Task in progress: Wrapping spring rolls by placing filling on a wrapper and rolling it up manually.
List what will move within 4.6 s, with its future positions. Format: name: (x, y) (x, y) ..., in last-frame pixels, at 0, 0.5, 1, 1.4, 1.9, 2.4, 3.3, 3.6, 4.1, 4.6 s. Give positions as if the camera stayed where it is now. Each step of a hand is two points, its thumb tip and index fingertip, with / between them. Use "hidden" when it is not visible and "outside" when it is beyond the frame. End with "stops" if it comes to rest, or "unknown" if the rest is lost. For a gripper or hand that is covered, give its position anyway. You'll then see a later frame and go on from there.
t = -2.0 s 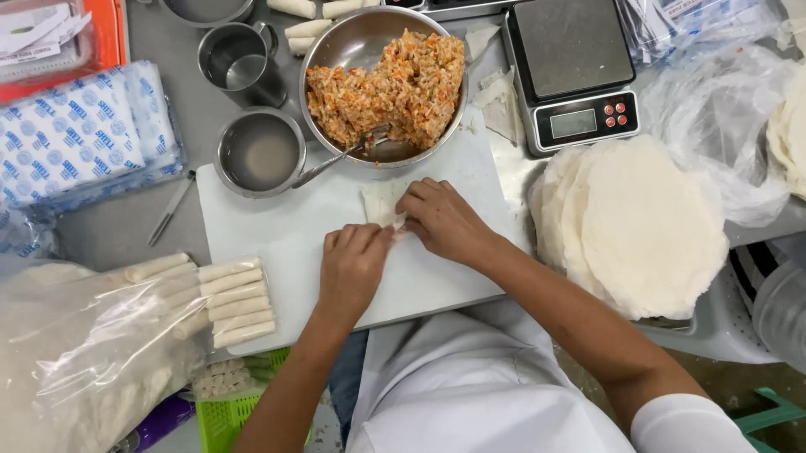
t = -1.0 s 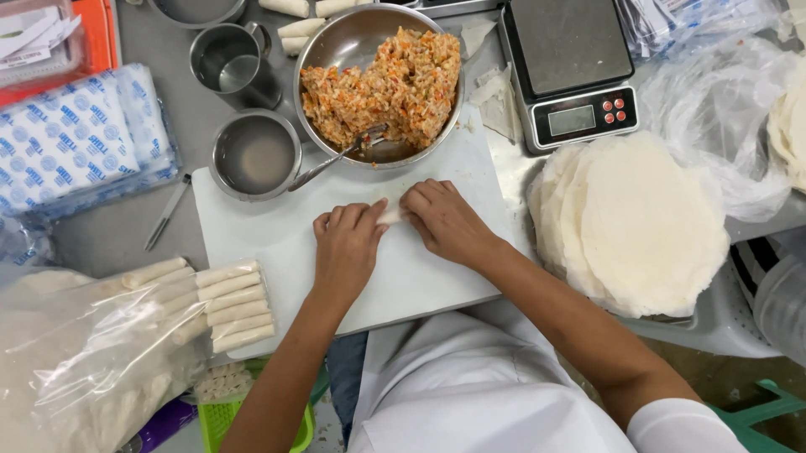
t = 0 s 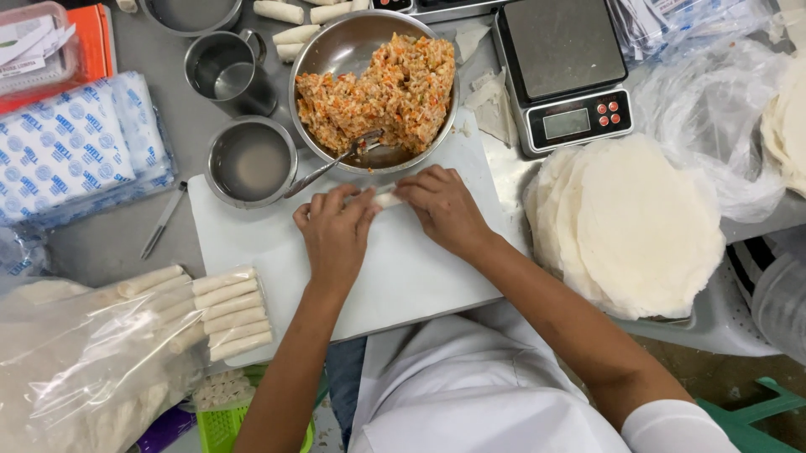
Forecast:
spring roll: (387, 198) (403, 247) (416, 224) (312, 282) stops
spring roll wrapper: hidden hidden hidden (656, 219) (557, 257) (421, 256) stops
left hand: (374, 207)/(370, 195) (399, 258)/(395, 244) (405, 228)/(407, 215) (298, 272)/(296, 273) (453, 286)/(422, 219) (377, 222)/(375, 209) (269, 154)/(260, 182) (419, 238)/(411, 203) (459, 243)/(455, 208) (249, 88)/(241, 86)
right hand: (405, 198)/(397, 198) (422, 249)/(416, 245) (424, 252)/(419, 241) (577, 230)/(591, 220) (615, 263)/(611, 270) (465, 258)/(454, 231) (436, 279)/(426, 238) (442, 281)/(448, 229) (444, 280)/(453, 229) (445, 284)/(457, 228)

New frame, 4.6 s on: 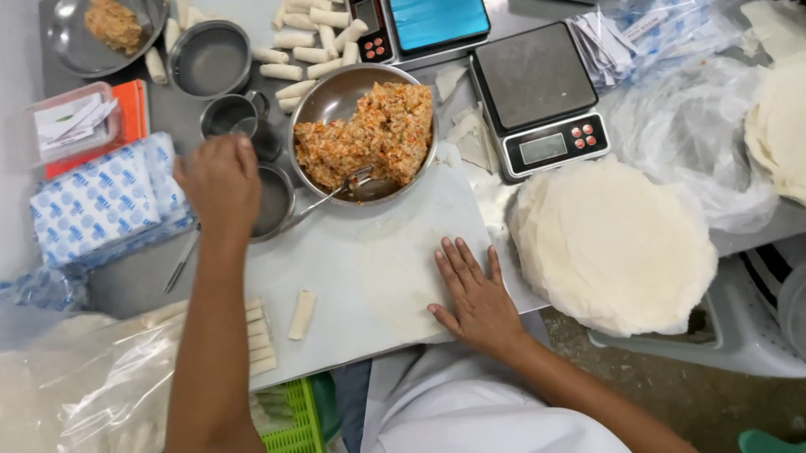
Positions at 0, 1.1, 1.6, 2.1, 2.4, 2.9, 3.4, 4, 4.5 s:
metal fork: (327, 198) (346, 189) (306, 162) (316, 180) (300, 180) (322, 187) (370, 309) (358, 308) (338, 194)
left hand: (245, 141)/(240, 139) (331, 207)/(333, 198) (286, 175)/(291, 172) (305, 191)/(315, 180) (277, 200)/(289, 192) (301, 202)/(315, 194) (339, 322)/(356, 316) (338, 320)/(355, 314) (318, 210)/(328, 201)
right hand: (428, 306)/(436, 253) (423, 296)/(426, 247) (421, 295)/(424, 247) (423, 296)/(423, 247) (429, 298)/(425, 254) (444, 309)/(440, 265) (440, 317)/(438, 270) (421, 322)/(418, 265) (424, 323)/(421, 267)

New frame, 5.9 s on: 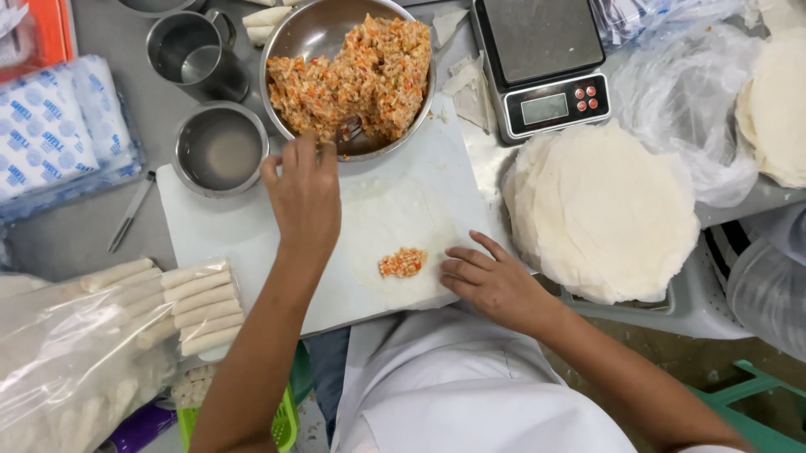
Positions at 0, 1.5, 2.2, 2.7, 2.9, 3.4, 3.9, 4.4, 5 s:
spring roll wrapper: (398, 245) (399, 220) (388, 216) (385, 223) (402, 244) (404, 245) (406, 250) (400, 247) (399, 241)
metal fork: (338, 141) (313, 157) stops
left hand: (326, 155)/(330, 151) (379, 256)/(382, 248) (376, 264)/(389, 249) (325, 213)/(348, 200) (206, 181)/(222, 161) (353, 239)/(382, 208) (388, 242)/(419, 219) (396, 294)/(392, 278) (404, 281)/(405, 253)
right hand: (451, 285)/(445, 282) (457, 237)/(449, 225) (400, 263)/(390, 253) (398, 253)/(382, 245) (417, 274)/(397, 261) (410, 295)/(395, 269) (409, 295)/(396, 268) (422, 274)/(417, 270) (419, 271)/(416, 269)

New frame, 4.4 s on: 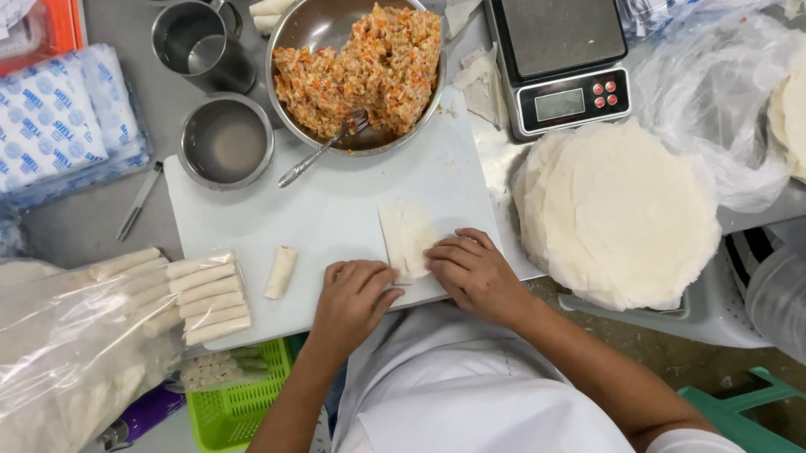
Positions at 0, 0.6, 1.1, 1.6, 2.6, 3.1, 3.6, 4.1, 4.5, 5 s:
spring roll wrapper: (408, 243) (407, 238) (404, 228) (404, 223) (404, 216) (402, 203) (411, 240) (417, 255) (418, 237) (370, 255)
left hand: (402, 290)/(399, 274) (410, 277)/(413, 250) (401, 252)/(401, 242) (402, 237)/(405, 235) (399, 207)/(399, 204) (397, 193)/(395, 193) (401, 258)/(399, 233) (401, 263)/(400, 254) (411, 246)/(410, 235) (368, 265)/(363, 248)
right hand: (429, 271)/(425, 267) (426, 269)/(423, 266) (421, 244)/(421, 246) (419, 233)/(420, 235) (415, 207)/(414, 210) (417, 208)/(415, 202) (428, 252)/(420, 238) (445, 253)/(432, 249) (432, 241)/(423, 233) (417, 290)/(414, 240)

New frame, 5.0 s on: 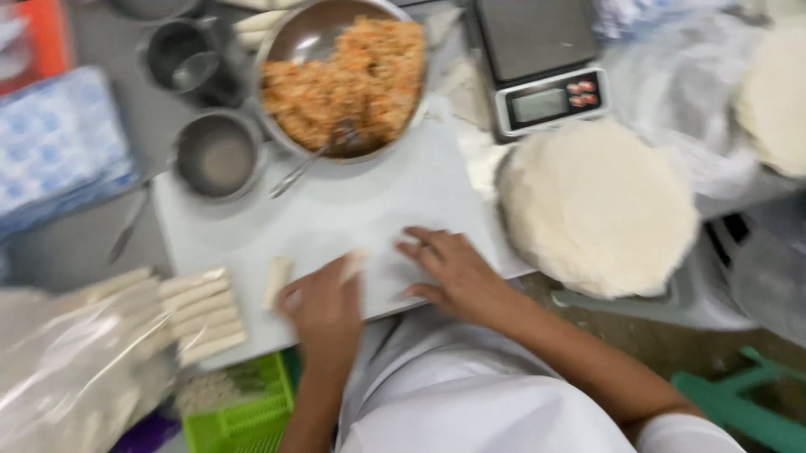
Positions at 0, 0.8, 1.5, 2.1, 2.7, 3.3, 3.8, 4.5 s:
spring roll wrapper: (355, 263) hidden hidden hidden (297, 296) stops
spring roll wrapper: hidden (611, 194) (402, 248) (387, 234) (388, 240) stops
metal fork: (312, 160) (312, 160) (312, 160) (312, 160) (312, 160) (312, 160) (311, 150) (278, 127)
left hand: (354, 273)/(347, 257) (366, 277)/(359, 266) (338, 206)/(339, 197) (343, 218)/(349, 200) (187, 60)/(179, 94) (383, 224)/(362, 192) (307, 171)/(301, 156) (263, 147)/(272, 138)
right hand: (405, 292)/(397, 243) (653, 187)/(638, 182) (435, 211)/(431, 184) (395, 280)/(398, 273) (400, 273)/(384, 235) (417, 249)/(411, 202) (406, 260)/(397, 214) (399, 274)/(395, 218)

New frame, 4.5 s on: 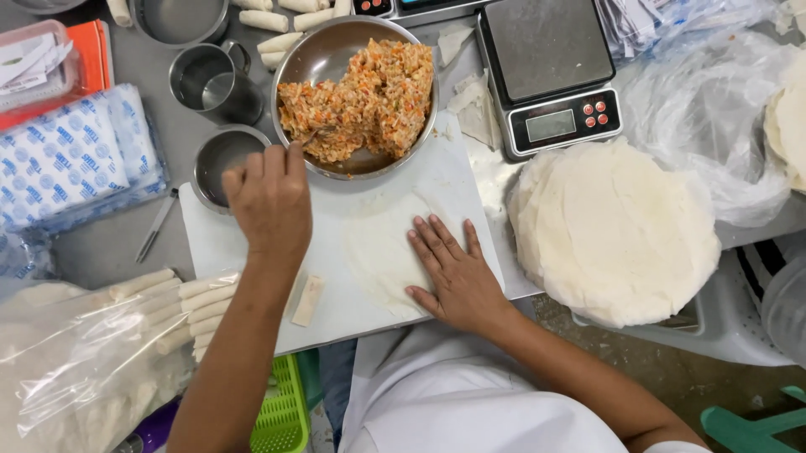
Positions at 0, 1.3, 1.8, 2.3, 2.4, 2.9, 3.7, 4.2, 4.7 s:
spring roll wrapper: (395, 257) (395, 257) (395, 257) (395, 257) (395, 257) (387, 244) (386, 235) (379, 233) (375, 241)
metal fork: (302, 141) (363, 304) (337, 273) (322, 180) stops
left hand: (287, 158)/(296, 150) (338, 324)/(357, 313) (315, 298)/(332, 283) (338, 209)/(348, 199) (371, 263)/(369, 247) (375, 274)/(379, 258) (385, 271)/(391, 266) (391, 277)/(397, 265) (268, 215)/(286, 208)
right hand: (407, 289)/(409, 234) (437, 301)/(439, 249) (421, 299)/(419, 251) (459, 303)/(446, 299) (453, 299)/(450, 298) (424, 253)/(412, 247) (409, 273)/(392, 264) (408, 266)/(400, 261) (400, 271)/(385, 262)

